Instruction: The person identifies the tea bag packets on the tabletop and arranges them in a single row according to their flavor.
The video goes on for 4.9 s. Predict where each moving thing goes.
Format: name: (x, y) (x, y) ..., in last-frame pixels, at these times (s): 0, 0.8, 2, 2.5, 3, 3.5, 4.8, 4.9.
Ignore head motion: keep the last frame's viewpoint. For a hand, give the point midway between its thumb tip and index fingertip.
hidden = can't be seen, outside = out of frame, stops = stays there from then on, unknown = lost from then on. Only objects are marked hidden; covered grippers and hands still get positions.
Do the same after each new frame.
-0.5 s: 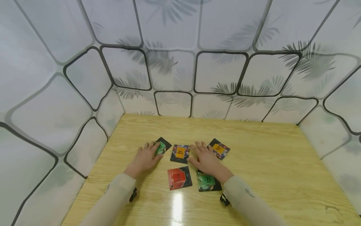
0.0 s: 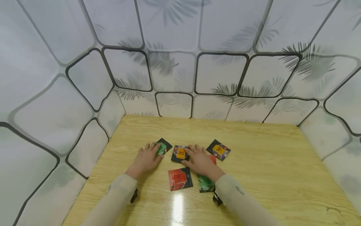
green tea bag packet: (162, 146) (161, 144) (165, 138) (171, 135) (173, 132) stops

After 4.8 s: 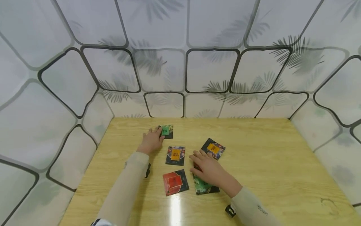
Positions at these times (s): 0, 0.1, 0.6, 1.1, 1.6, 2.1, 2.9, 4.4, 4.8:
green tea bag packet: (205, 185) (205, 185) (205, 184) (213, 184) (223, 180) (232, 172) (237, 161) (217, 137) (208, 134)
orange and purple tea bag packet: (213, 149) (213, 149) (213, 149) (213, 149) (213, 149) (213, 149) (213, 149) (207, 148) (202, 148)
right hand: (190, 163) (192, 166) (202, 181) (213, 182) (223, 179) (233, 172) (237, 160) (217, 135) (208, 132)

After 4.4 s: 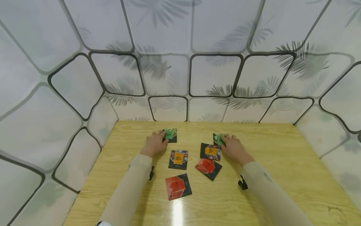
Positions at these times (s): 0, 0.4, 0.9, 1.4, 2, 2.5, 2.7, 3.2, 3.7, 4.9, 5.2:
green tea bag packet: (221, 141) (211, 138) (203, 137) (195, 136) (188, 136) stops
orange and purple tea bag packet: (210, 152) (205, 152) (200, 151) (196, 150) (195, 149) (194, 149) (194, 149) (194, 149) (194, 149) (204, 151) (205, 149)
right hand: (220, 139) (211, 136) (202, 135) (194, 133) (187, 133) (184, 134) (184, 134) (186, 133) (191, 148) (202, 152) (203, 151)

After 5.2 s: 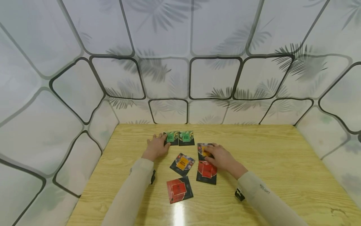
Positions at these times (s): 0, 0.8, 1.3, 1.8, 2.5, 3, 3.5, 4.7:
orange and purple tea bag packet: (206, 151) (206, 146) (205, 142) (204, 140) stops
right hand: (204, 153) (204, 147) (203, 142) (203, 140) (202, 138) (202, 138) (202, 139) (178, 163)

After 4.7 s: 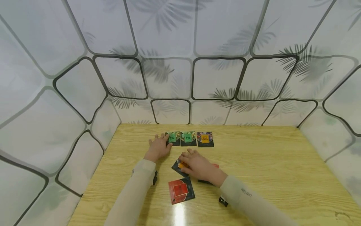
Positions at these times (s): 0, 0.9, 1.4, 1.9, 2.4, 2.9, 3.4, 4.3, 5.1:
orange and purple tea bag packet: (183, 165) (186, 164) (189, 162) (193, 160) (197, 159) (200, 158) (208, 157) (219, 156) (222, 153)
right hand: (180, 164) (182, 165) (188, 161) (193, 160) (199, 159) (202, 158) (210, 157) (220, 154) (223, 152)

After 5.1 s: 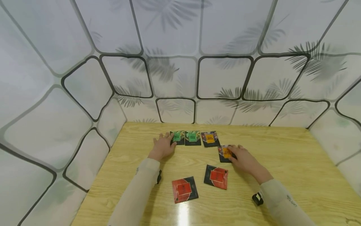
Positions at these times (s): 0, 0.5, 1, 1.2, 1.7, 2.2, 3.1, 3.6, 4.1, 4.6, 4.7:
orange and purple tea bag packet: (227, 154) (230, 152) (232, 149) (232, 149) (230, 150) (231, 151) (229, 143) (228, 141) stops
right hand: (228, 152) (231, 151) (233, 148) (233, 148) (231, 150) (231, 149) (229, 142) (228, 140) stops

